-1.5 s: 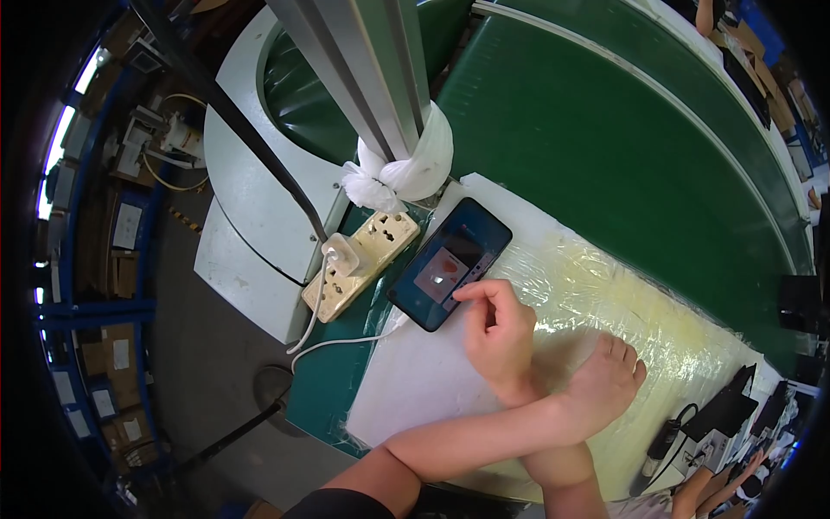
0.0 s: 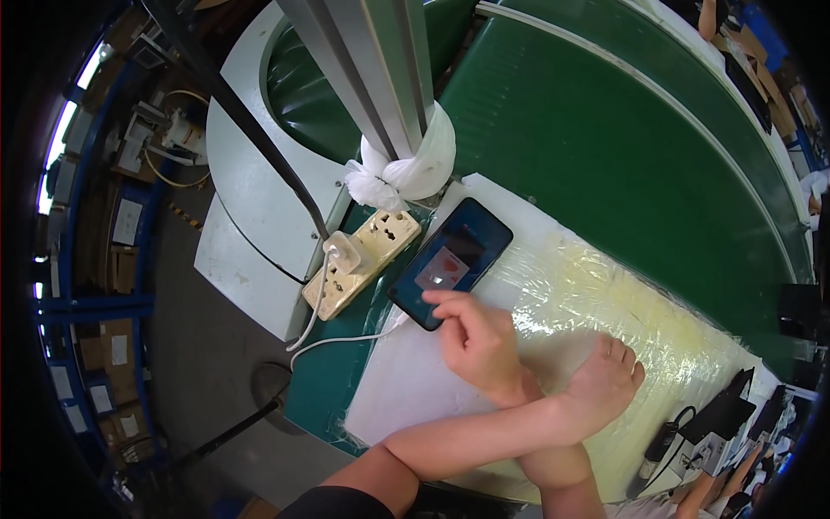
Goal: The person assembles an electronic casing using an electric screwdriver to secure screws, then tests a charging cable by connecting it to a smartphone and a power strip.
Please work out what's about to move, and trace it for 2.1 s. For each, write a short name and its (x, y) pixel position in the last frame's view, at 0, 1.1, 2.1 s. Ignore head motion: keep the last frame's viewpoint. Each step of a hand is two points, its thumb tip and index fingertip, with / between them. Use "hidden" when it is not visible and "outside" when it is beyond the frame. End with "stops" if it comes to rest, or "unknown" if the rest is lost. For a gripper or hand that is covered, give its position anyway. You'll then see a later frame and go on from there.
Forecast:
right hand: (447, 318)/(439, 317) (478, 293)/(472, 289) (484, 285)/(481, 277)

